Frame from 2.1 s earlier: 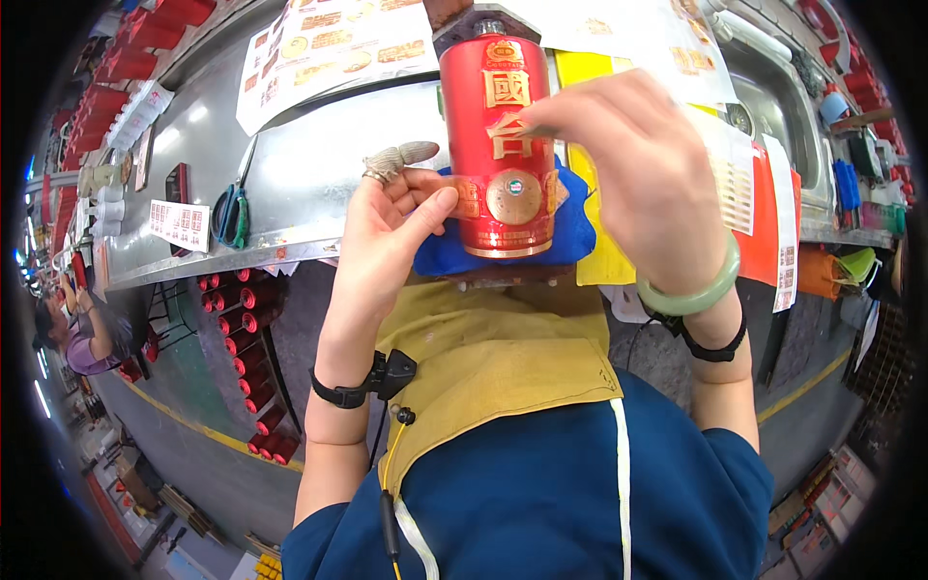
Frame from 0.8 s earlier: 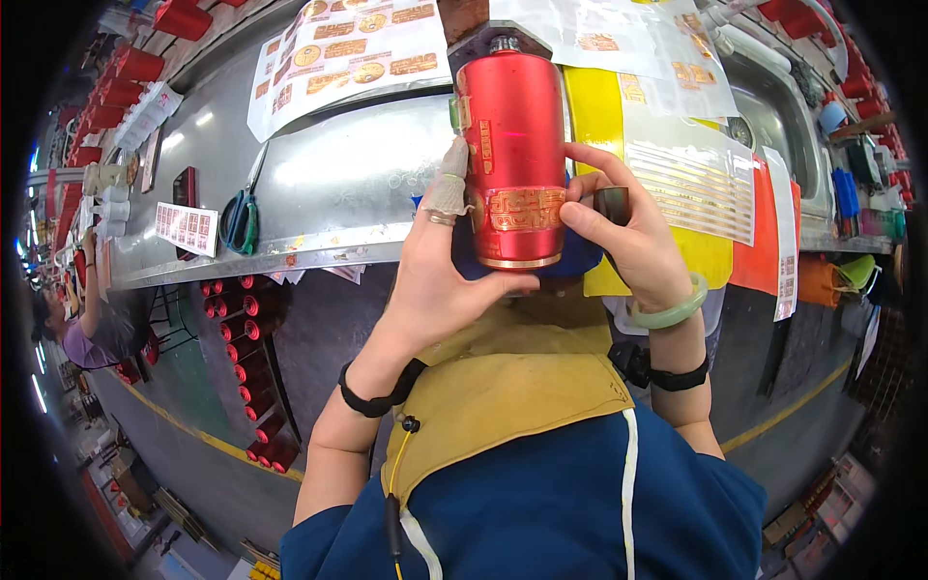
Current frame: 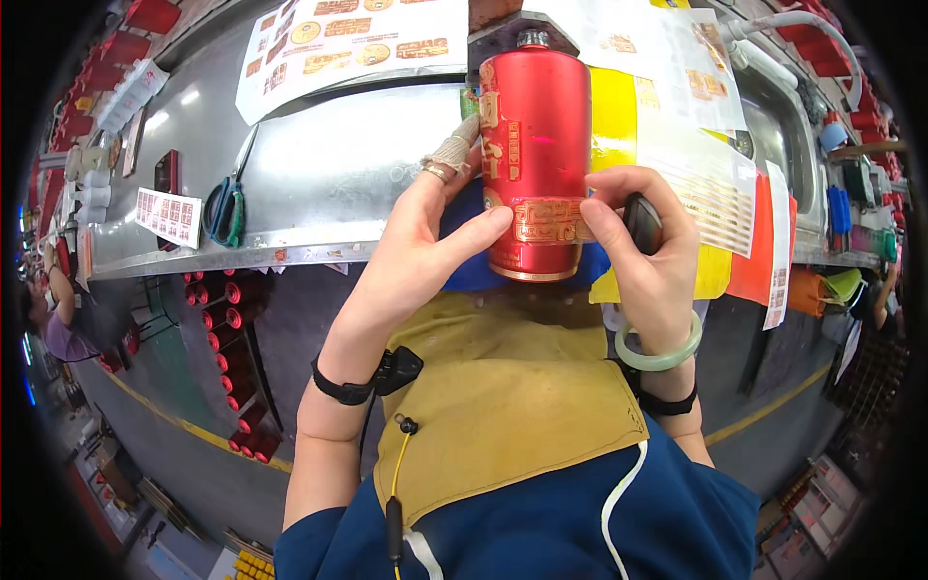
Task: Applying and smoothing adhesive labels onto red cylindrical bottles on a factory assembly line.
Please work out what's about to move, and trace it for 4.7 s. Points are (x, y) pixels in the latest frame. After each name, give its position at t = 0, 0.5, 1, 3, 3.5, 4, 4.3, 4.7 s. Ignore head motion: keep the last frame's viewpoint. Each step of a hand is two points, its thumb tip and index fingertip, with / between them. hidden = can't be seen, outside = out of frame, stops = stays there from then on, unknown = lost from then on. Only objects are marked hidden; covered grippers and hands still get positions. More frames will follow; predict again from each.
dark plastic scraper: (641, 225) (640, 229) (641, 229) (616, 215) (626, 215) (624, 215) (637, 213) (615, 231)
left hand: (513, 213)/(480, 125) (516, 222)/(485, 125) (516, 219)/(486, 126) (520, 218)/(478, 126) (519, 221)/(477, 129) (523, 220)/(481, 129) (522, 301)/(477, 137) (515, 264)/(476, 150)
right hand: (590, 206)/(589, 189) (586, 209)/(587, 192) (587, 210)/(587, 196) (559, 218)/(580, 187) (581, 208)/(587, 178) (618, 207)/(622, 179) (631, 201)/(632, 179) (625, 205)/(623, 184)

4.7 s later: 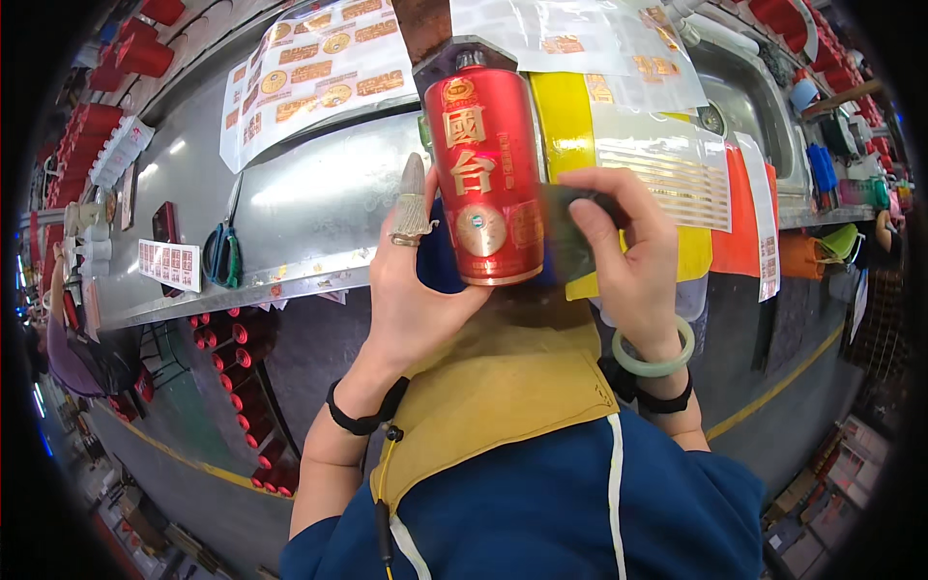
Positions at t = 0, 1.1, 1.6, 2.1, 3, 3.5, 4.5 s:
left hand: (488, 272)/(434, 172) (448, 228)/(427, 153) (466, 231)/(430, 152) (478, 237)/(448, 167) (451, 229)/(425, 173) (454, 225)/(429, 189) (453, 214)/(434, 156)
right hand: (581, 200)/(575, 180) (529, 211)/(530, 172) (541, 203)/(534, 169) (527, 226)/(527, 171) stops

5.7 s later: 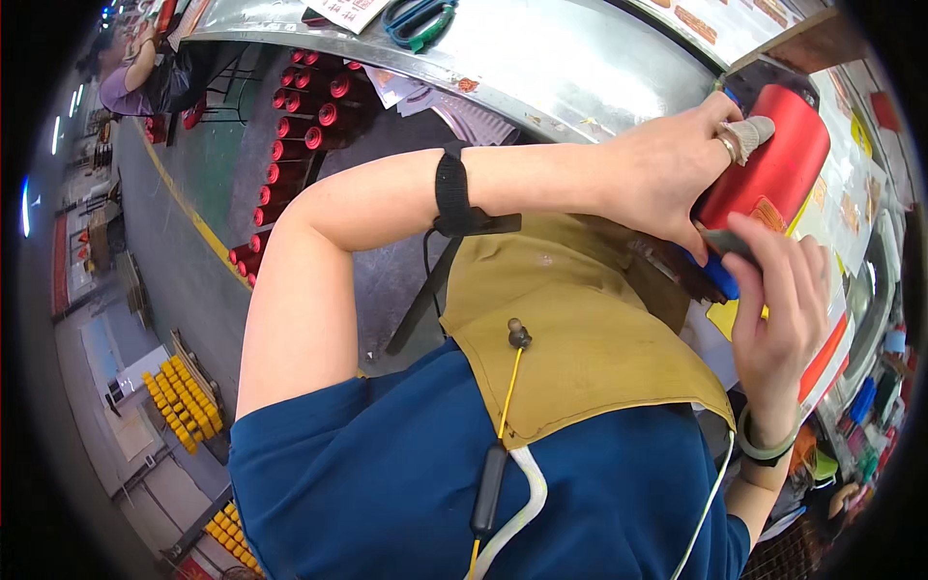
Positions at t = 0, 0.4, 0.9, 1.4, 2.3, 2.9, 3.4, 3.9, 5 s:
red bottle with gold labels: (763, 167) (766, 174) (761, 171) (739, 166) (748, 171) stops
dark plastic scraper: (728, 242) (758, 190) (759, 196) (795, 195) (792, 266) (773, 270) (766, 270) (764, 270) (766, 286)
left hand: (697, 251)/(770, 127) (707, 248)/(751, 117) (706, 251)/(734, 130) (681, 248)/(709, 128) (712, 206)/(711, 119) (709, 214)/(720, 118) (718, 231)/(725, 120) (727, 237)/(725, 120) (701, 239)/(714, 123)
right hand: (758, 244)/(751, 217) (777, 205)/(778, 173) (767, 244)/(772, 227) (785, 221)/(791, 205) (810, 264)/(817, 242) (794, 267)/(799, 245) (788, 265)/(792, 246) (787, 264)/(790, 244) (776, 278)/(788, 249)

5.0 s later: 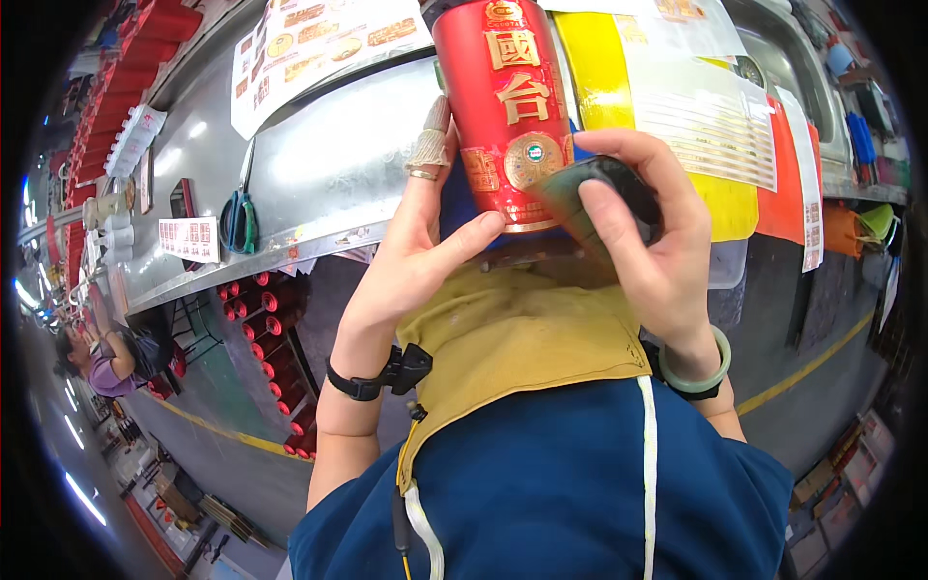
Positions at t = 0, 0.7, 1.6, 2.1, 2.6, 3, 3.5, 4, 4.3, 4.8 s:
dark plastic scraper: (594, 203) (575, 213) (628, 192) (610, 170) (610, 170) (624, 167) (616, 179) (604, 179) (615, 174) (623, 156)
left hand: (506, 221)/(445, 108) (517, 219)/(449, 105) (509, 227)/(511, 201) (490, 210)/(436, 115) (504, 210)/(461, 126) (502, 215)/(494, 191) (503, 220)/(512, 205) (510, 218)/(505, 197) (509, 211)/(530, 193) (504, 221)/(488, 178)
right hand: (599, 184)/(588, 143) (562, 209)/(557, 169) (636, 165)/(640, 127) (534, 197)/(572, 140) (535, 188)/(575, 137) (574, 153)/(589, 125) (550, 181)/(574, 121) (539, 200)/(570, 114) (557, 189)/(563, 120) (629, 129)/(627, 83)

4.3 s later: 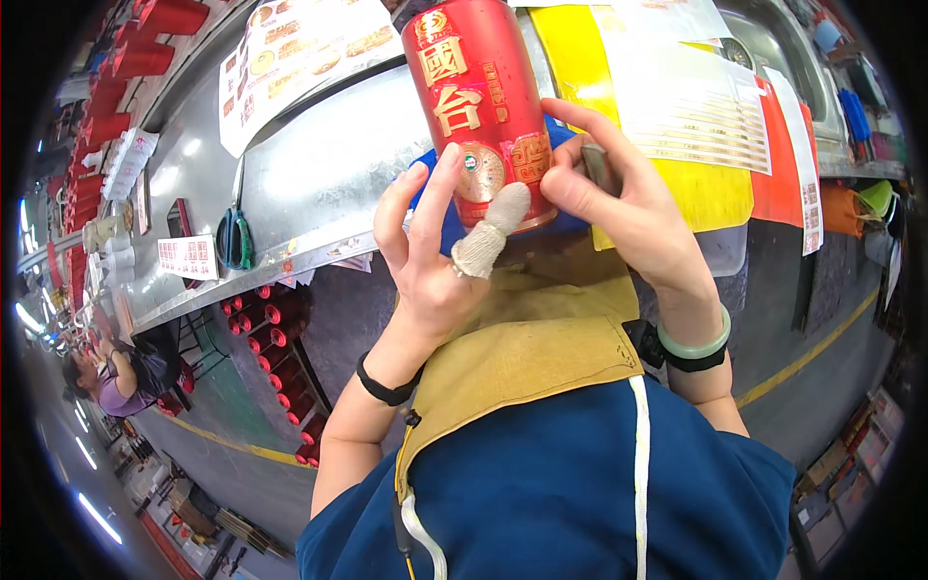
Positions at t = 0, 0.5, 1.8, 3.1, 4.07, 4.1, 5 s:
dark plastic scraper: (597, 168) (603, 150) hidden (498, 207) (492, 245) (497, 206) (648, 95)
left hand: (494, 213)/(513, 194) (491, 223)/(468, 181) (511, 215)/(419, 122) (508, 205)/(447, 127) (502, 210)/(434, 126) (503, 211)/(433, 126) (509, 212)/(499, 137)
right hand: (537, 188)/(543, 117) (607, 121)/(603, 74) (532, 208)/(505, 197) (538, 181)/(517, 175) (530, 229)/(510, 225) (536, 189)/(520, 178) (650, 81)/(659, 54)

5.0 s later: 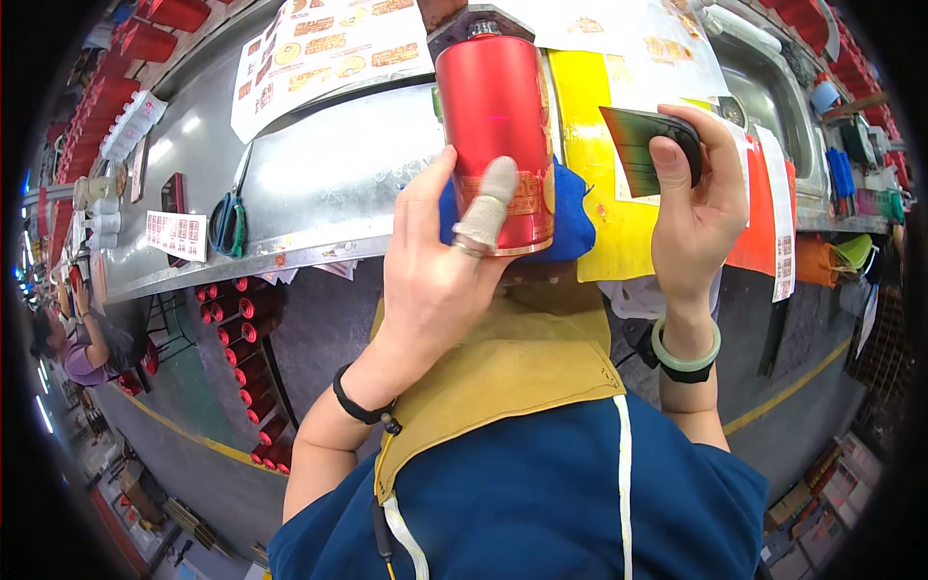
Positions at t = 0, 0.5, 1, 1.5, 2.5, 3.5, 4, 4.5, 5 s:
dark plastic scraper: (648, 148) (605, 169) (594, 163) (595, 164) (473, 287) (673, 134) (675, 146) (594, 170) (536, 158)
left hand: (506, 237)/(511, 167) (506, 239)/(491, 176) (508, 234)/(497, 194) (486, 236)/(465, 177) (497, 239)/(432, 162) (488, 243)/(470, 169) (483, 241)/(525, 182) (494, 240)/(489, 178) (487, 244)/(452, 177)
right hand: (652, 136)/(664, 113) (603, 165)/(619, 128) (585, 171)/(590, 148) (587, 166)/(598, 140) (518, 246)/(505, 236) (677, 135)/(698, 96) (707, 146)/(695, 109) (602, 174)/(605, 140) (555, 191)/(534, 177)

